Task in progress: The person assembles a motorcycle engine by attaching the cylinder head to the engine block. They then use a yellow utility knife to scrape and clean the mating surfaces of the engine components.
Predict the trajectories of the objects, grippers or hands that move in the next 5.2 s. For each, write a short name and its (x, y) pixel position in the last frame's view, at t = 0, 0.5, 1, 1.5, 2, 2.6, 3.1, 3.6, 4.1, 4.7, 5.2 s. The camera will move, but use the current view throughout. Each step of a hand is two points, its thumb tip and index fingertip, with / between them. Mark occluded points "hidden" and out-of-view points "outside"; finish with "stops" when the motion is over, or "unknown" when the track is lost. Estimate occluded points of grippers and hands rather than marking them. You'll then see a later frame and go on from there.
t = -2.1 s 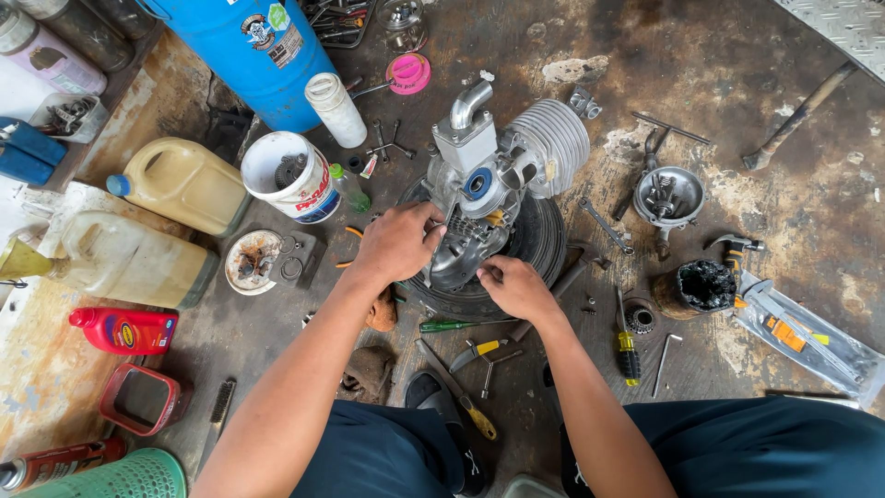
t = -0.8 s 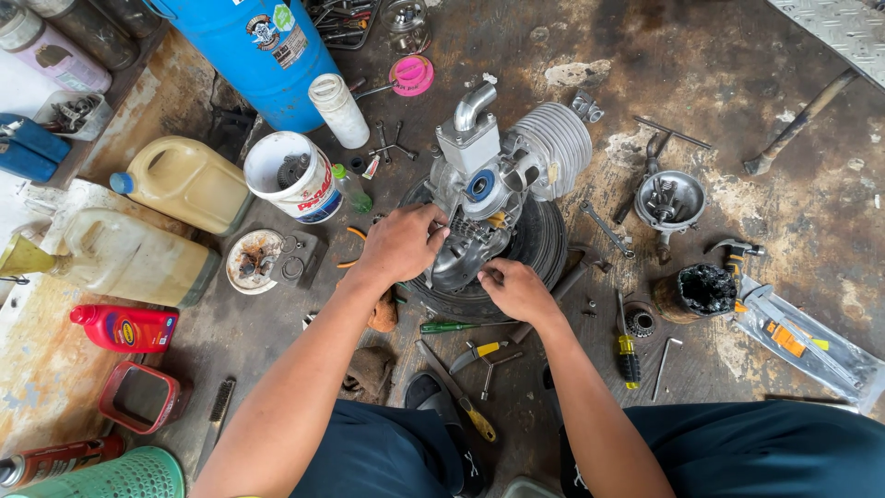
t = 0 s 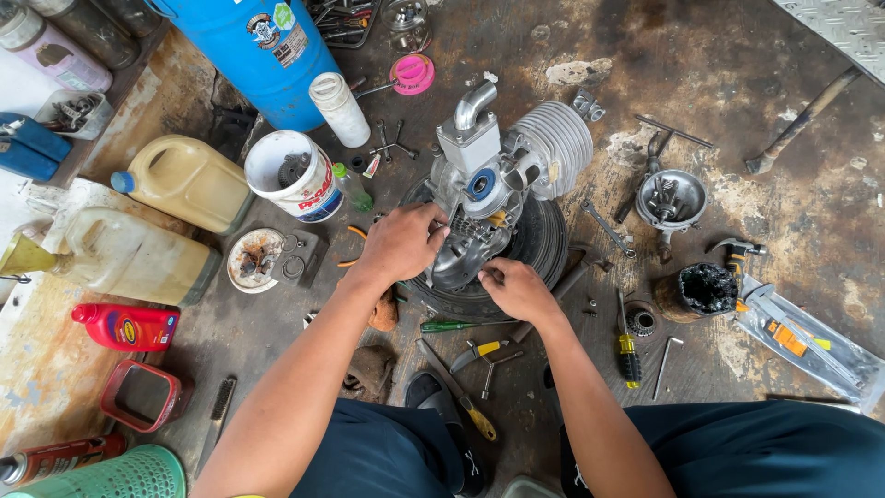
yellow utility knife: (480, 350) (480, 350) (480, 350) (480, 350) (480, 350) hidden hidden (586, 158) (578, 161) (559, 169) (588, 182)
silver motorcycle engine: (495, 190) (495, 190) (495, 190) (495, 190) (491, 194) (498, 192) (494, 187) (505, 185) (516, 158) (511, 152) (499, 175)
left hand: (439, 228)/(440, 220) (438, 232)/(439, 223) (443, 210)/(429, 181) (477, 181)/(443, 124) (483, 166)/(455, 129) (479, 181)/(441, 126) (481, 166)/(446, 113) (495, 180)/(474, 124) (502, 167)/(482, 120) (495, 160)/(476, 117) (490, 179)/(464, 135)
right hand: (485, 275)/(483, 270) (484, 277)/(482, 271) (502, 268)/(499, 263) (547, 217)/(532, 210) (530, 214)/(515, 206) (490, 355)/(481, 346) (519, 347)/(500, 324) (558, 167)/(564, 154) (545, 168)/(561, 153) (521, 174)/(534, 161) (549, 180)/(556, 170)

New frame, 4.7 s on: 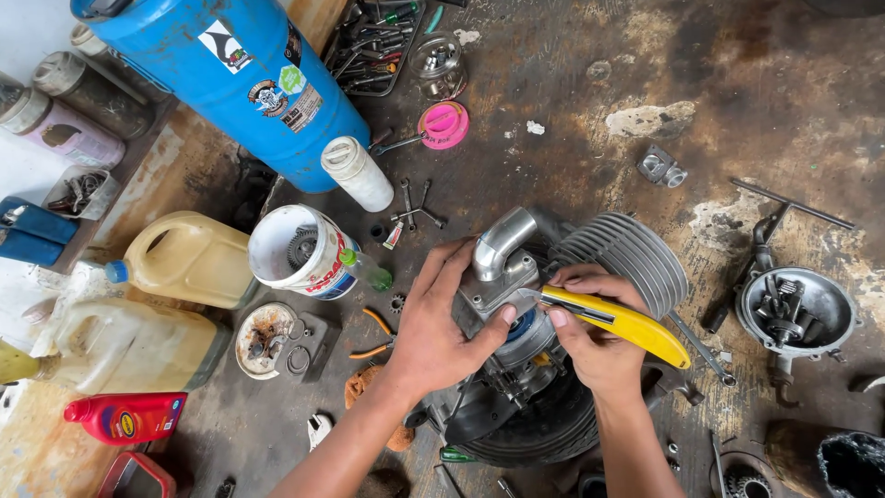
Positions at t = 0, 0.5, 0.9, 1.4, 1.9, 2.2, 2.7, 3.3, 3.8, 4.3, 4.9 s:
yellow utility knife: (611, 320) (657, 359) (615, 384) (600, 323) (559, 356) (527, 355) (525, 354) (529, 352) (531, 356) (534, 360) (536, 362)
silver motorcycle engine: (530, 320) (517, 334) (513, 360) (527, 344) (534, 336) (533, 336) (531, 338) (530, 335) (532, 338) stops
left hand: (511, 310)/(486, 243) (507, 320)/(473, 253) (505, 326)/(473, 263) (504, 318)/(475, 260) (494, 329)/(475, 255) (498, 327)/(480, 258) (499, 328)/(479, 261) (502, 325)/(474, 262) (502, 327)/(480, 265) (503, 328)/(479, 267) (502, 337)/(484, 261)
right hand: (555, 309)/(575, 290) (596, 324)/(607, 312) (588, 390)/(574, 307) (583, 323)/(596, 287) (536, 346)/(554, 340) (506, 351)/(528, 351) (506, 343)/(524, 352) (507, 339)/(522, 351) (508, 343)/(526, 357) (510, 345)/(528, 357) (518, 353)/(539, 346)

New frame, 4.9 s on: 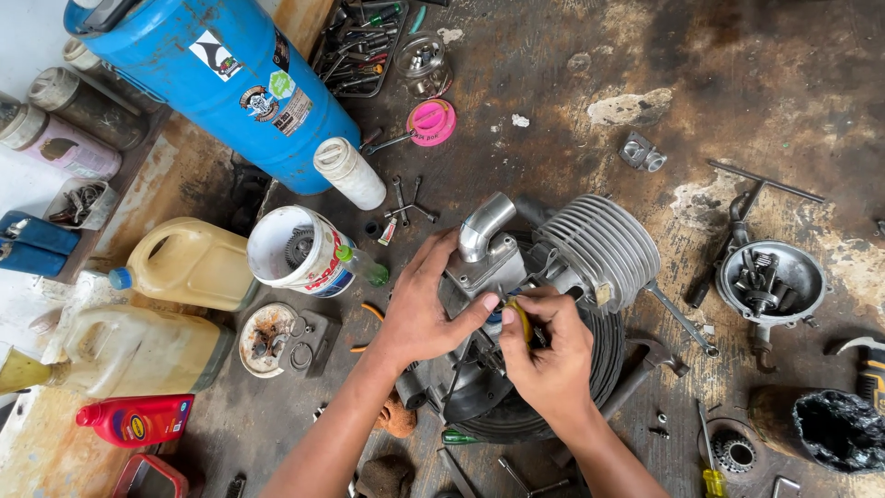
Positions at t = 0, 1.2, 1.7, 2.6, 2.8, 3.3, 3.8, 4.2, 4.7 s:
yellow utility knife: (520, 320) (527, 308) (534, 302) (534, 341) (537, 341) (534, 351) (546, 355) (533, 345) (567, 362)
left hand: (489, 301)/(469, 233) (484, 292)/(462, 295) (473, 297)/(461, 295) (427, 267)/(435, 231) (433, 268)/(444, 234) (477, 317)/(452, 243) (431, 277)/(435, 242) (453, 293)/(450, 238) (469, 301)/(453, 232)
right hand: (505, 317)/(524, 308) (520, 319)/(540, 307) (529, 313)/(548, 305) (541, 311)/(545, 295) (545, 309)/(548, 292) (541, 318)/(550, 302) (559, 319)/(557, 304) (573, 334)/(556, 286) (526, 346)/(550, 289)

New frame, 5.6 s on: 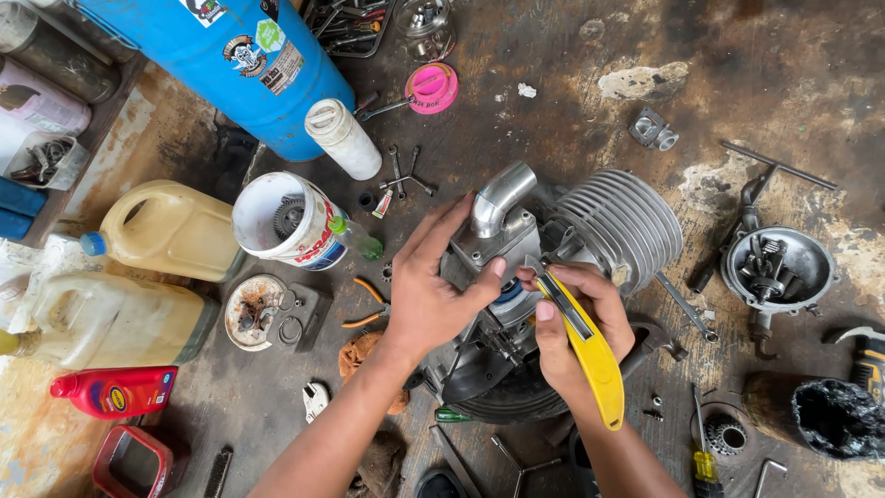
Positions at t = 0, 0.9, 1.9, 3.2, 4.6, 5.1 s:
yellow utility knife: (586, 343) (600, 348) (593, 337) (586, 287) (608, 326) (590, 355)
silver motorcycle engine: (526, 281) (533, 281) (532, 282) (538, 290) (546, 285) (549, 283)
left hand: (504, 264)/(475, 201) (506, 261)/(482, 205) (502, 257)/(479, 208) (523, 295)/(502, 217) (526, 276)/(514, 223) (526, 275)/(511, 223)
right hand: (544, 301)/(557, 274) (571, 300)/(576, 287) (572, 324)/(566, 259) (580, 291)/(576, 270) (610, 263)/(616, 253) (564, 272)/(566, 271)

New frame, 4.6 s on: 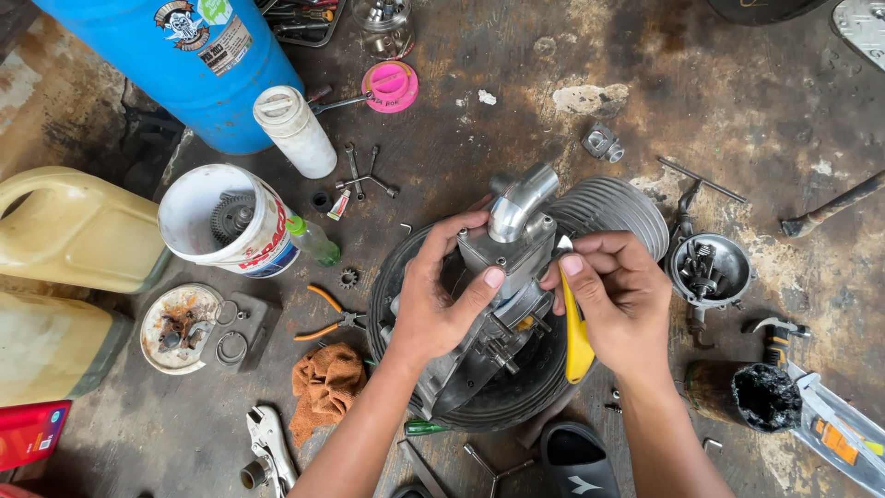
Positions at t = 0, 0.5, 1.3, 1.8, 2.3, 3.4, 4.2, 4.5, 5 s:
yellow utility knife: (574, 318) (563, 346) (562, 349) (562, 352) stops
right hand: (573, 259)/(578, 250) (534, 269)/(536, 268) (529, 274)/(530, 276) (526, 275)/(527, 279) (521, 276)/(522, 281) (518, 272)/(521, 279) (521, 275)/(522, 282) stops

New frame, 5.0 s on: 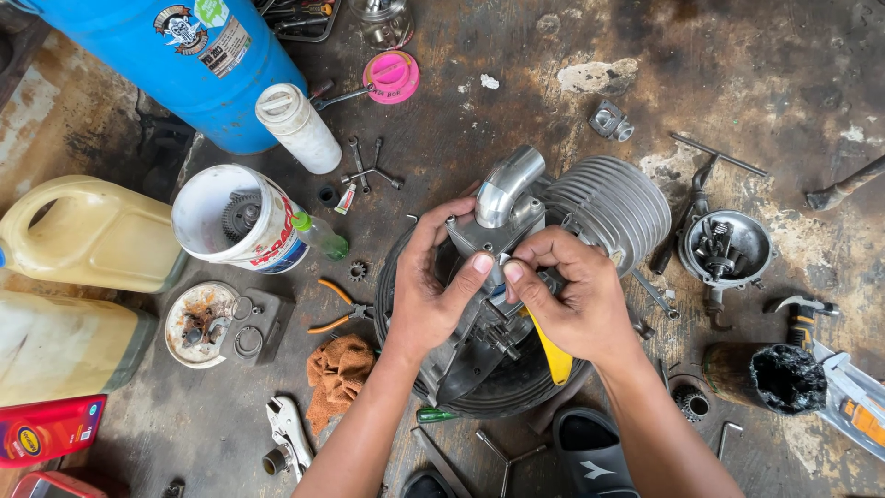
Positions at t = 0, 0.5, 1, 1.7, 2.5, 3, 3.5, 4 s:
yellow utility knife: (552, 346) (548, 337) (544, 339) (550, 324) (552, 317) (554, 319) (552, 315) (580, 312)
left hand: (491, 258)/(474, 208) (494, 260)/(477, 207) (492, 258)/(475, 206) (507, 272)/(483, 222) (490, 257)/(484, 244) (311, 215)/(356, 241) (433, 231)/(446, 199) (424, 201)/(472, 207)
right hand: (507, 267)/(508, 274) (516, 264)/(514, 272) (506, 264)/(506, 275) (541, 255)/(535, 258) (552, 246)/(548, 249) (564, 247)/(556, 249) (576, 251)/(568, 257) (641, 253)/(625, 252)

